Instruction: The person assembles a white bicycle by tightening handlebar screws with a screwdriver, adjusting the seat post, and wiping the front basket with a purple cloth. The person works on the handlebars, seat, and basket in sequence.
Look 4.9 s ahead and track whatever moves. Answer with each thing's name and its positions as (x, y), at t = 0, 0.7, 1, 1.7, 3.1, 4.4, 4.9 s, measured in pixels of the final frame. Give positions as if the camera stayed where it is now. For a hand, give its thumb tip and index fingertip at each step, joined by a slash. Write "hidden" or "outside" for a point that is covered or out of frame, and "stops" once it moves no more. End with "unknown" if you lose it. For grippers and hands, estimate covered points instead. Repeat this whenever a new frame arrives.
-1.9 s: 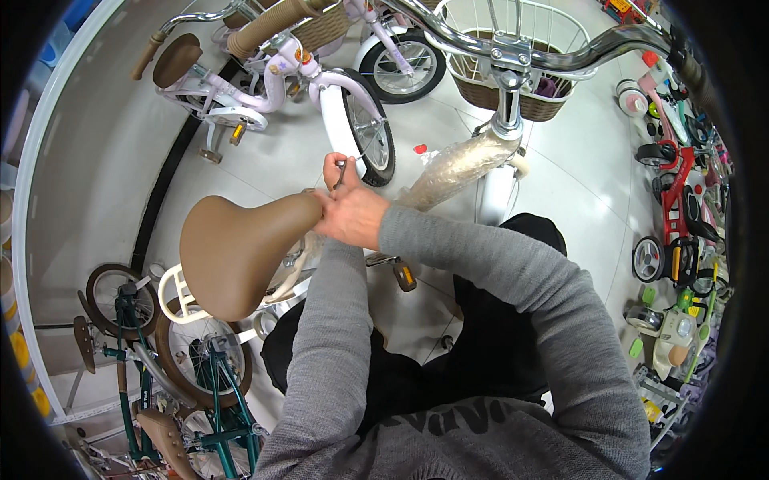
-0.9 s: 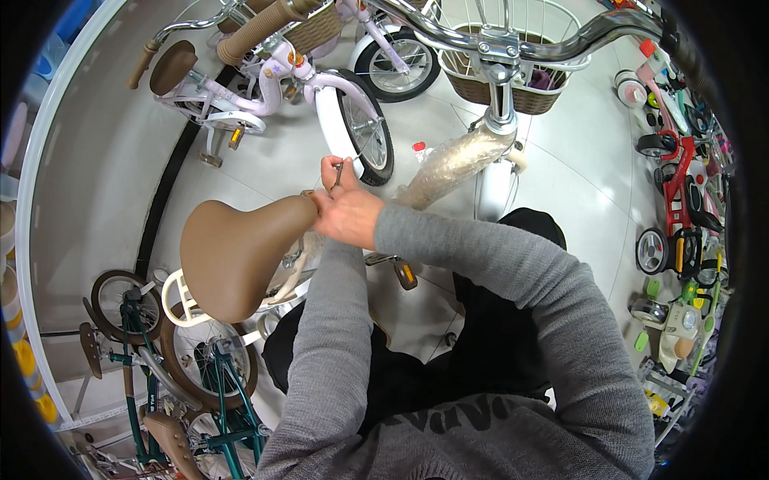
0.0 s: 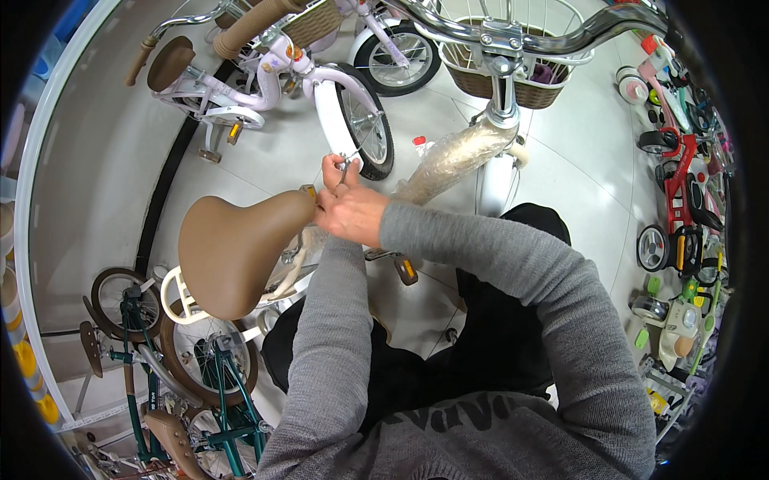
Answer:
right hand: (336, 217)/(325, 207) (334, 218)/(328, 210) (331, 210)/(327, 201) (336, 208)/(333, 196) (335, 216)/(326, 205) (354, 205)/(342, 197) (359, 189)/(336, 183)

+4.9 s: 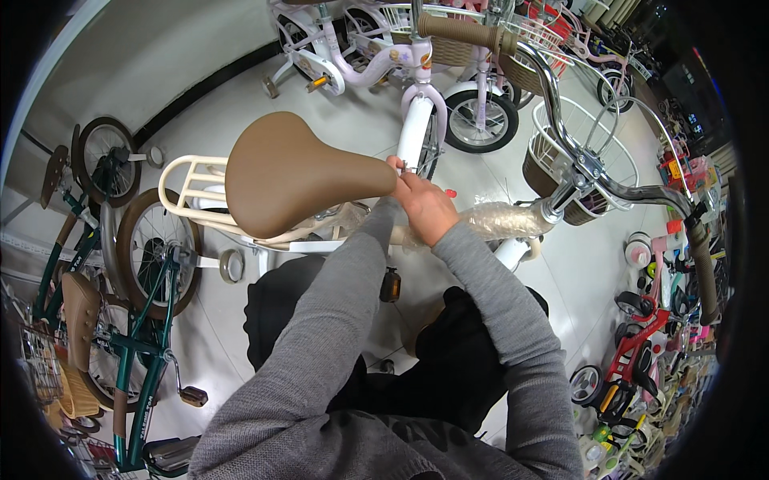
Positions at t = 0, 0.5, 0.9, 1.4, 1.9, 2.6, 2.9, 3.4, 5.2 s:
pink-handled screwdriver: (402, 176) (402, 179) (411, 183) (413, 175) (435, 218) (389, 244) (386, 246) (382, 246) (379, 243)
left hand: (407, 165)/(402, 167) (412, 168)/(401, 167) (415, 180)/(404, 168) (408, 246)/(409, 225) (371, 250)/(367, 234) (357, 244)/(352, 231) (358, 245)/(356, 235) stops
right hand: (413, 199)/(400, 182) (408, 196)/(399, 177) (420, 187)/(412, 171) (403, 183)/(414, 169) (450, 208)/(454, 204) (400, 239)/(408, 232) (396, 242)/(403, 234) (390, 245)/(398, 235) (385, 240)/(402, 231)

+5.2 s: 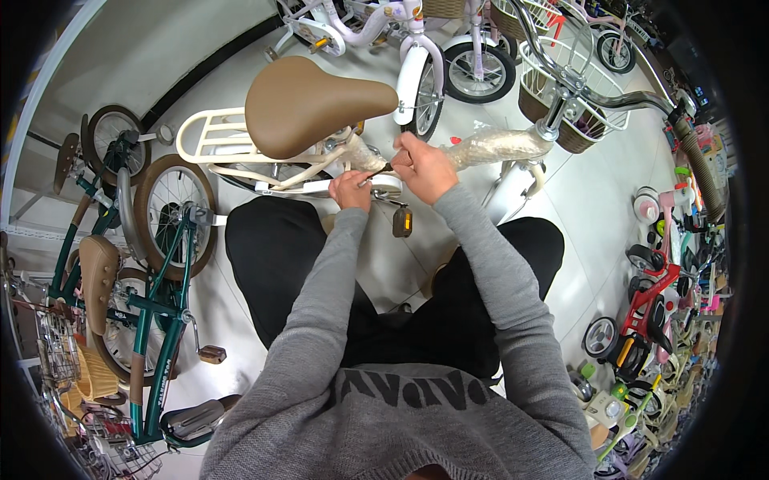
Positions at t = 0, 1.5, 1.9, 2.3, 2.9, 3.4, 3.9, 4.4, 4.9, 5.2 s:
right hand: (394, 163)/(408, 155) (402, 162)/(411, 153) (392, 163)/(401, 144) (396, 167)/(403, 146) (402, 166)/(407, 151) (397, 163)/(405, 152) (397, 164)/(404, 152) (394, 169)/(400, 157) (388, 171)/(393, 151) (380, 171)/(382, 147)

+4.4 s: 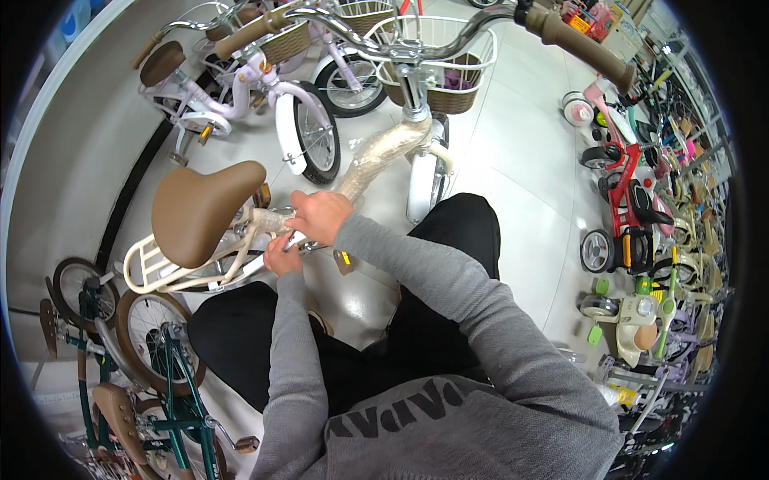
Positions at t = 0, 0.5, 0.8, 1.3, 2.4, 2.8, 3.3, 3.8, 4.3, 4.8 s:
pink-handled screwdriver: (293, 230) (294, 233) (289, 230) (302, 216) (430, 154) (436, 191) (411, 224) (399, 261) (403, 248) (299, 279)
white bicycle with brown saddle and basket: (339, 199) (339, 199) (339, 199) (339, 199) (339, 199) (339, 199) (342, 203) (324, 222) (328, 207) (333, 209)
left hand: (296, 246)/(289, 234) (294, 247)/(287, 236) (297, 247)/(288, 235) (327, 245)/(317, 230) (406, 183)/(390, 145) (445, 204)/(434, 195) (428, 234)/(417, 226) (413, 258)/(408, 257) (421, 236)/(413, 243) (263, 254)/(283, 264)
right hand: (300, 224)/(300, 209) (295, 228)/(291, 208) (289, 232)/(281, 209) (305, 223)/(297, 197) (447, 112)/(445, 113) (479, 94)/(486, 65) (467, 78)/(467, 80) (435, 141)/(431, 137) (476, 139)/(455, 127) (479, 142)/(466, 133)

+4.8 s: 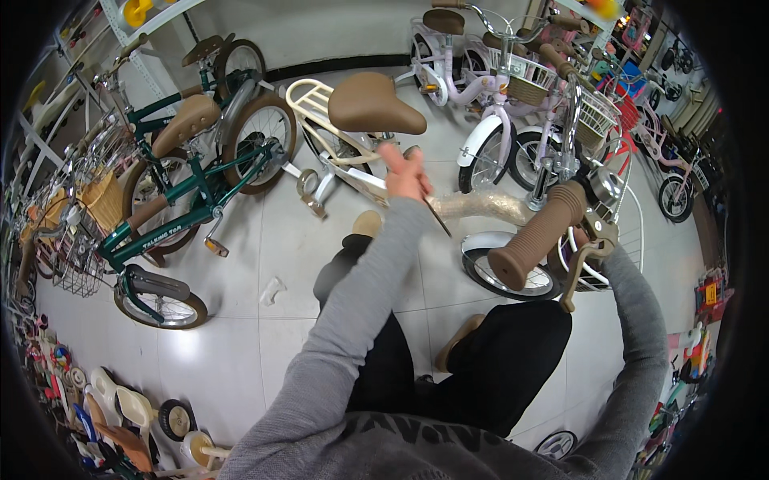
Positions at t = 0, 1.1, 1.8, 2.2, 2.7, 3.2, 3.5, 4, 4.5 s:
pink-handled screwdriver: (415, 186) (390, 115) (369, 100) (393, 120) (405, 168) (328, 119) (277, 88) (306, 171) (412, 228)
white bicycle with brown saddle and basket: (454, 206) (462, 197) (463, 174) (470, 197) (470, 197) (458, 195) (433, 167) (412, 166) (422, 158)
purple cloth: (594, 202) (594, 202) (589, 264) (643, 256) (636, 242) (599, 245) (543, 219) (536, 204) (543, 239)
left hand: (417, 151)/(418, 169) (388, 99)/(387, 107) (382, 89)/(381, 94) (398, 102)/(419, 111) (388, 118)/(418, 127) (299, 77)/(326, 80) (261, 54)/(281, 60) (294, 119)/(312, 134) (433, 240)/(436, 221)
right hand: (576, 249)/(574, 238) (613, 273)/(614, 262) (594, 256)/(602, 245) (658, 255)/(661, 245) (643, 252)/(643, 241) (622, 255)/(619, 240) (578, 230)/(578, 210) (586, 217)/(576, 201) (571, 221)/(570, 213)

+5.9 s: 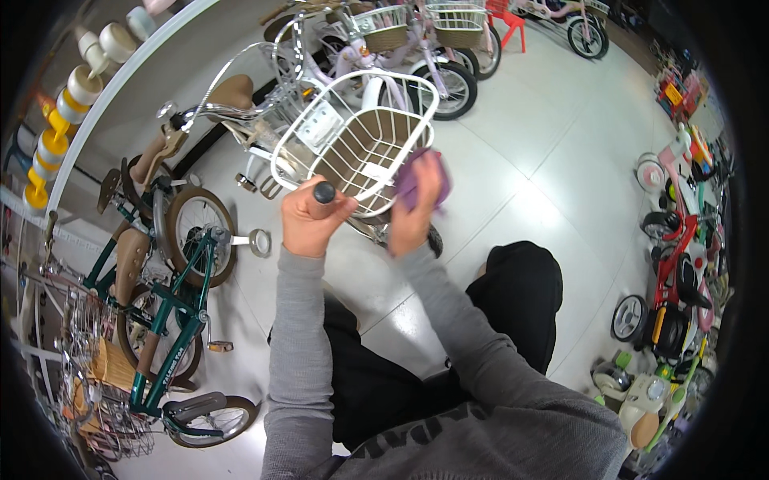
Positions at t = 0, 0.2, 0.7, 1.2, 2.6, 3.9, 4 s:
pink-handled screwdriver: (321, 198) (327, 199) (329, 206) (343, 209) (317, 193) (348, 202) (366, 198)
white bicycle with brown saddle and basket: (288, 138) (274, 146) (271, 148) (268, 153) (287, 173) (352, 150) (363, 147)
purple cloth: (423, 180) (435, 153) (361, 189) (378, 48) (420, 139) (443, 227) (450, 233)
left hand: (350, 205)/(342, 206) (358, 203)/(342, 211) (358, 209)/(343, 211) (367, 215)/(349, 217) (349, 202)/(339, 193) (386, 190)/(373, 200) (403, 187)/(387, 199)
right hand: (408, 183)/(428, 156) (430, 152)/(436, 135) (361, 193)/(353, 167) (365, 50)/(367, 37) (440, 139)/(433, 147) (440, 246)/(442, 223) (449, 249)/(456, 226)

